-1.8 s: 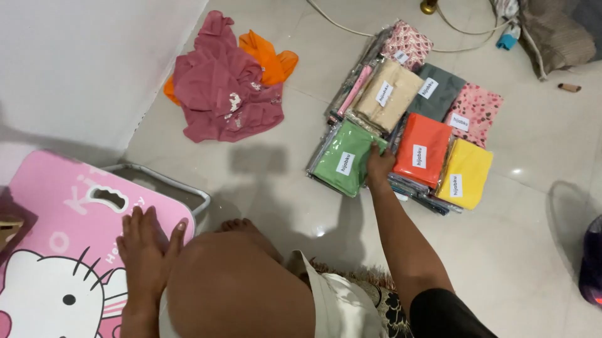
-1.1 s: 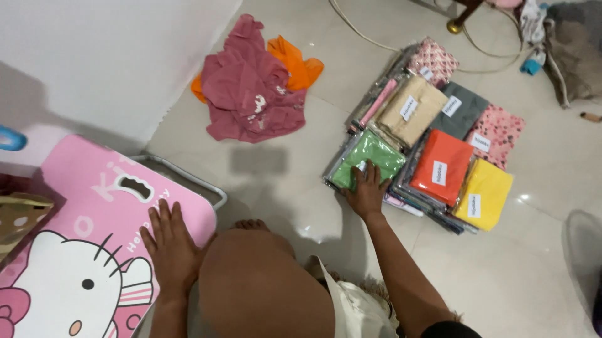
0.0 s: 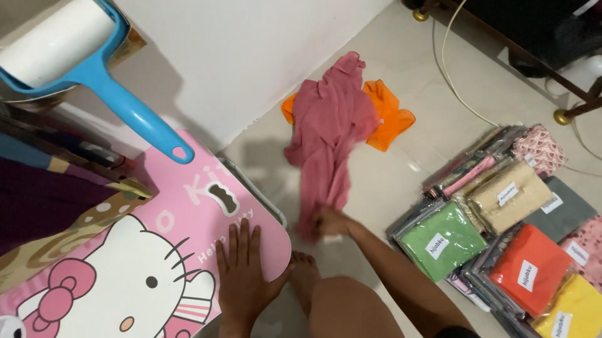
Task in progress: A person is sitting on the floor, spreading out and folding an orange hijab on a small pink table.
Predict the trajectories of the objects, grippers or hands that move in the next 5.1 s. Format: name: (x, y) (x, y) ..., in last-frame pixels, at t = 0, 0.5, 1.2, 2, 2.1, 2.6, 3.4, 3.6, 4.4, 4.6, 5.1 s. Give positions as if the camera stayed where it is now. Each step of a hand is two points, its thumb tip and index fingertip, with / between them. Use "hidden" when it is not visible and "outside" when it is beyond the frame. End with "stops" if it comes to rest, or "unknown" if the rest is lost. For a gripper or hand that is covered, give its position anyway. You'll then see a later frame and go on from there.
orange hijab: (388, 115) (388, 115) (358, 21) hidden hidden outside outside outside outside outside outside
dusty pink hijab: (331, 136) (315, 117) (315, 117) (315, 117) (315, 117) (315, 117) (315, 117) (315, 117) (305, 135) (285, 156) hidden
left hand: (291, 265)/(254, 227) (290, 265)/(251, 228) (292, 266)/(255, 228) (305, 291)/(290, 262) (279, 309)/(273, 278) outside outside outside outside outside outside
right hand: (316, 232)/(313, 231) (355, 120)/(356, 119) outside unknown

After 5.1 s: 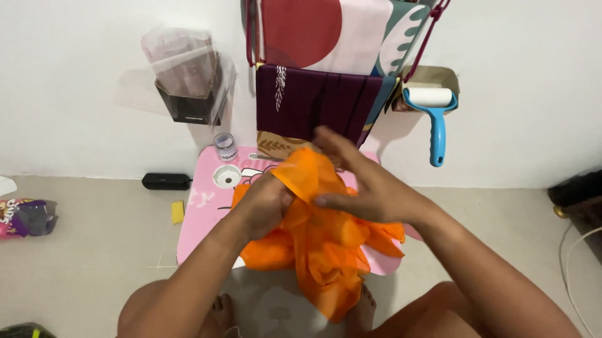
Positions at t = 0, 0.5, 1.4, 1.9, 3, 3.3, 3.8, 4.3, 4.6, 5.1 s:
orange hijab: (318, 235) (325, 227) (311, 212) (306, 234) (301, 208) (323, 226) (287, 209) (279, 202) (267, 200) (328, 197)
left hand: (300, 170)/(315, 167) (290, 241)/(269, 250) (219, 161)/(226, 161) (319, 190)/(313, 170) (201, 156)/(190, 142) (308, 187)/(312, 180) (207, 166)/(210, 162) (152, 160)/(146, 180) (95, 147)/(108, 157) (221, 163)/(212, 178)
right hand: (324, 199)/(325, 142) (429, 105)/(435, 106) (435, 131)/(452, 107) (324, 192)/(320, 154) (393, 169)/(387, 154) (348, 175)/(341, 160) (365, 171)/(359, 166) (393, 154)/(397, 133) (421, 152)/(416, 144) (517, 115)/(503, 105)

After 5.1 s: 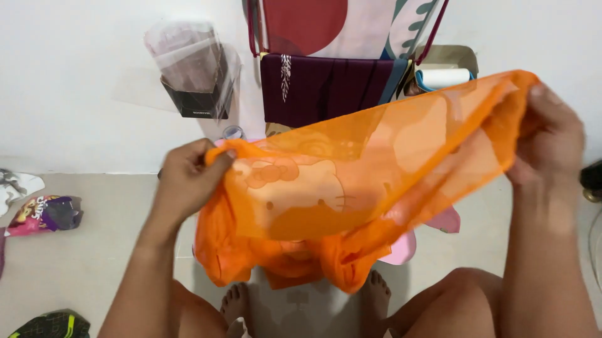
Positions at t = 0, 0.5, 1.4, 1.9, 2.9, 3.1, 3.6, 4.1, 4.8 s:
orange hijab: (334, 188) (307, 218) (302, 216) (318, 205) (312, 223) (303, 225) (303, 229) (311, 232) (314, 242)
left hand: (226, 156)/(217, 172) (280, 174)/(282, 160) (244, 195)/(228, 196) (204, 191)/(197, 198) (270, 173)/(267, 168) (271, 164)/(265, 149) (273, 164)/(282, 149) (296, 181)/(291, 147) (302, 181)/(305, 171)
right hand: (537, 97)/(520, 86) (384, 145)/(377, 122) (398, 137)/(393, 131) (471, 101)/(473, 102) (348, 177)/(341, 158) (360, 175)/(338, 143) (337, 178)/(326, 170) (320, 184)/(315, 174) (315, 180)/(314, 171)

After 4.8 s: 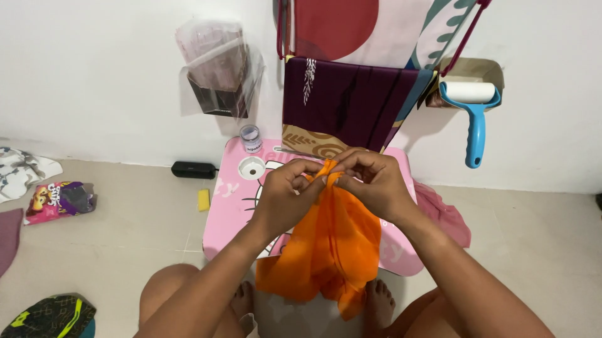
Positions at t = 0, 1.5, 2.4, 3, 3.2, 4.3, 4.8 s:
orange hijab: (329, 244) (351, 232) (357, 210) (362, 197) (357, 188) (321, 234) (332, 217)
left hand: (320, 183)/(324, 172) (341, 205)/(352, 198) (338, 230)/(338, 232) (305, 200)/(278, 213) (280, 184)/(253, 200) (316, 176)/(303, 176) (313, 195)/(286, 201)
right hand: (333, 182)/(333, 173) (364, 164)/(365, 155) (432, 123)/(441, 112) outside/(583, 78) (536, 93)/(550, 89) (321, 177)/(317, 167) (377, 141)/(377, 137)

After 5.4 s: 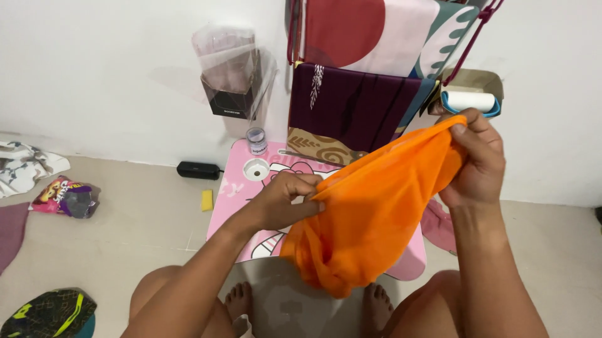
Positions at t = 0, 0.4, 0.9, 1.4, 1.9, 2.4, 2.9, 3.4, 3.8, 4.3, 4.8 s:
orange hijab: (372, 211) (378, 216) (390, 213) (385, 205) (382, 204) (376, 205) (373, 203) (327, 247) (333, 235) (346, 238) (365, 218)
left hand: (323, 211)/(301, 213) (336, 228)/(314, 227) (336, 238)/(326, 238) (314, 195)/(304, 202) (311, 194)/(294, 204) (304, 194)/(287, 202) (299, 183)/(303, 178) (325, 198)/(327, 192) (323, 210)/(323, 189) (342, 218)/(348, 201) (321, 225)/(301, 227)
right hand: (457, 129)/(455, 127) (472, 123)/(468, 118) (517, 120)/(513, 126) (533, 117)/(527, 121) (526, 118)/(528, 119) (518, 120)/(520, 120) (513, 121)/(515, 122) (341, 206)/(327, 173) (357, 181)/(357, 176) (365, 174)/(367, 172) (443, 134)/(442, 131)

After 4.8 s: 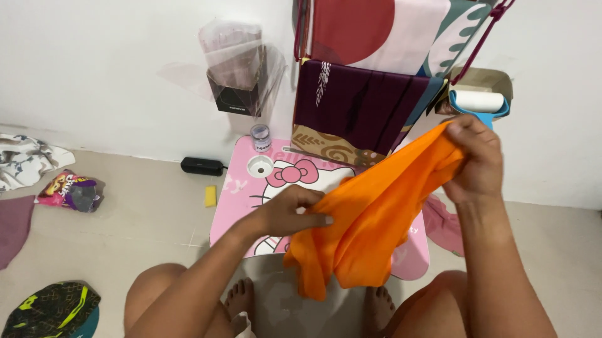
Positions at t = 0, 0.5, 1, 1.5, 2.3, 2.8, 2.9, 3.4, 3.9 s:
orange hijab: (372, 216) (370, 209) (369, 209) (366, 207) (366, 205) (350, 213) (340, 220) (341, 230) (345, 239)
left hand: (327, 222)/(308, 224) (296, 207)/(271, 207) (278, 206)/(272, 201) (269, 206)/(245, 196) (267, 197)/(263, 189) (253, 193)/(255, 173) (265, 190)/(268, 159) (309, 184)/(321, 170) (337, 198)/(340, 172)
right hand: (453, 133)/(452, 130) (498, 121)/(494, 122) (510, 118)/(503, 118) (530, 113)/(517, 110) (527, 115)/(520, 114) (456, 124)/(456, 123) (413, 134)/(412, 132) (368, 176)/(364, 135) (349, 185)/(352, 151)

